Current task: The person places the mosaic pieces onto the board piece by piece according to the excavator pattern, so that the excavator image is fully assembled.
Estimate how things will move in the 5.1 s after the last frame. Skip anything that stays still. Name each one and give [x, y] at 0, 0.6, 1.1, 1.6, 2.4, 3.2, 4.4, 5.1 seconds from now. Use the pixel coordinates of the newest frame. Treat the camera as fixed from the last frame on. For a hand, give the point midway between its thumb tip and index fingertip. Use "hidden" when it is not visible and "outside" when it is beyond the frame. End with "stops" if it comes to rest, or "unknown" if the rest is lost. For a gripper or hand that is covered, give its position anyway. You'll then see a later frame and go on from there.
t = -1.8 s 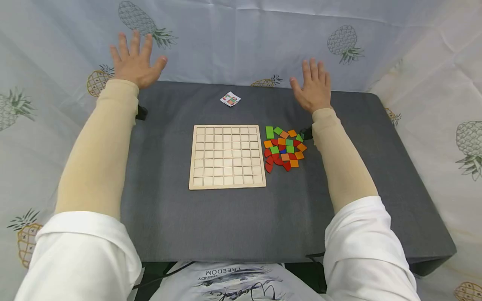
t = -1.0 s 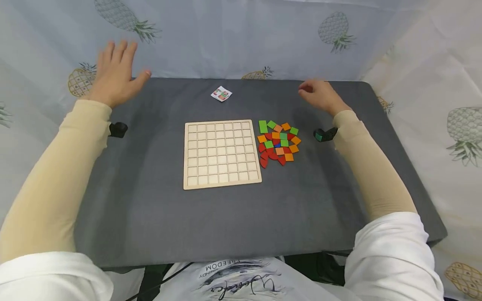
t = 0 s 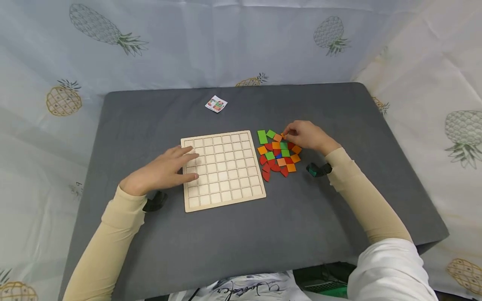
red quarter-circle tile: [290, 145] [290, 144] [284, 135] [254, 130] [238, 145] stops
left hand: [195, 164] [206, 181] stops
right hand: [285, 136] [290, 146] [285, 131] [255, 126] [236, 140] [234, 143] [278, 126] [276, 138]

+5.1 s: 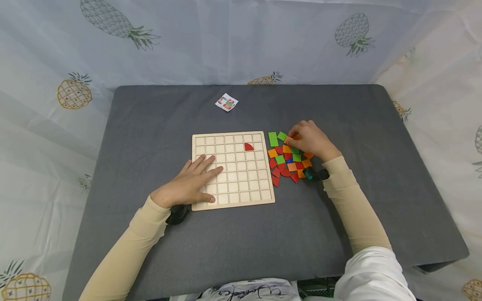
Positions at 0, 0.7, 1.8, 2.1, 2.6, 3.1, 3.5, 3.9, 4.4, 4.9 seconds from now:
light orange square tile: [288, 140] [279, 131] [239, 132] [236, 136] [239, 146] stops
right hand: [289, 141] [279, 131] [240, 129] [237, 134] [239, 143] [238, 145] [243, 138] [272, 127] [289, 129] [283, 134]

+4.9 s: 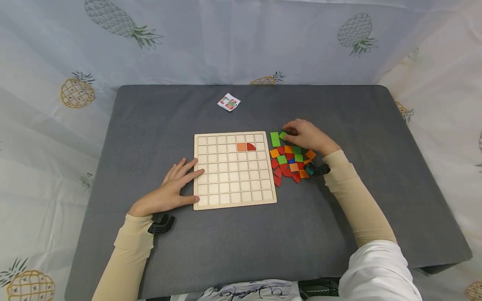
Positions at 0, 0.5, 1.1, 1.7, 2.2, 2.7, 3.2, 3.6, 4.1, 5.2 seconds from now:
red quarter-circle tile: [281, 150] [281, 150] [281, 150] [281, 150] [281, 148] [274, 136] [244, 138] [233, 144] stops
right hand: [285, 134] [290, 135] [298, 138] [290, 144] [282, 150] [272, 134] [245, 137] [233, 141] [230, 144] [235, 138]

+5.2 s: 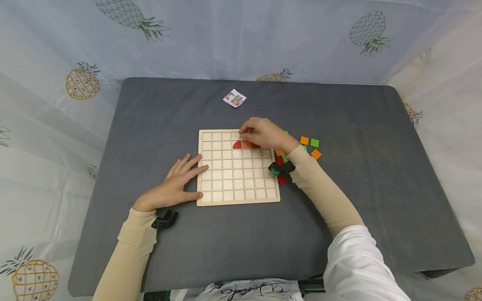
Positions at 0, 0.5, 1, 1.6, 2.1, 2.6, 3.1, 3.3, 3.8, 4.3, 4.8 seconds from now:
green square tile: hidden hidden [275, 133] [275, 132] [276, 130] [260, 145] [258, 151] stops
right hand: [241, 135] [265, 126] [275, 130] [274, 132] [272, 132] [257, 147] [254, 154] [253, 154] [254, 155] [256, 150] [256, 145]

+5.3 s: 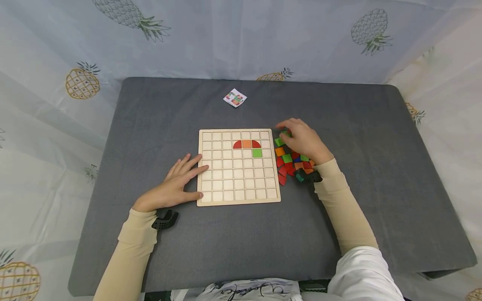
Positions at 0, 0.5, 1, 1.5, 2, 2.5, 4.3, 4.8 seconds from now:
green square tile: [286, 134] [284, 134] [274, 143] [260, 162] stops
green square tile: [279, 141] [279, 141] [279, 141] [279, 141] [279, 141] hidden [248, 162] [248, 164]
right hand: [279, 131] [287, 133] [276, 141] [258, 160] [257, 161] [262, 154] [248, 161] [247, 162]

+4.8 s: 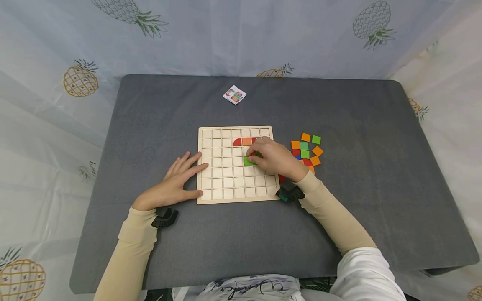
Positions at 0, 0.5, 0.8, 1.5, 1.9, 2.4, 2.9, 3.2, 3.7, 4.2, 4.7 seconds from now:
green square tile: [316, 140] [316, 140] [316, 140] [316, 140] [317, 139] [309, 132] [278, 130] [262, 134] [242, 151] [239, 160] [239, 161]
right hand: [247, 160] [246, 160] [259, 150] [312, 136] [314, 139] [308, 133] [277, 133] [258, 138] [237, 155] [234, 163] [233, 164]

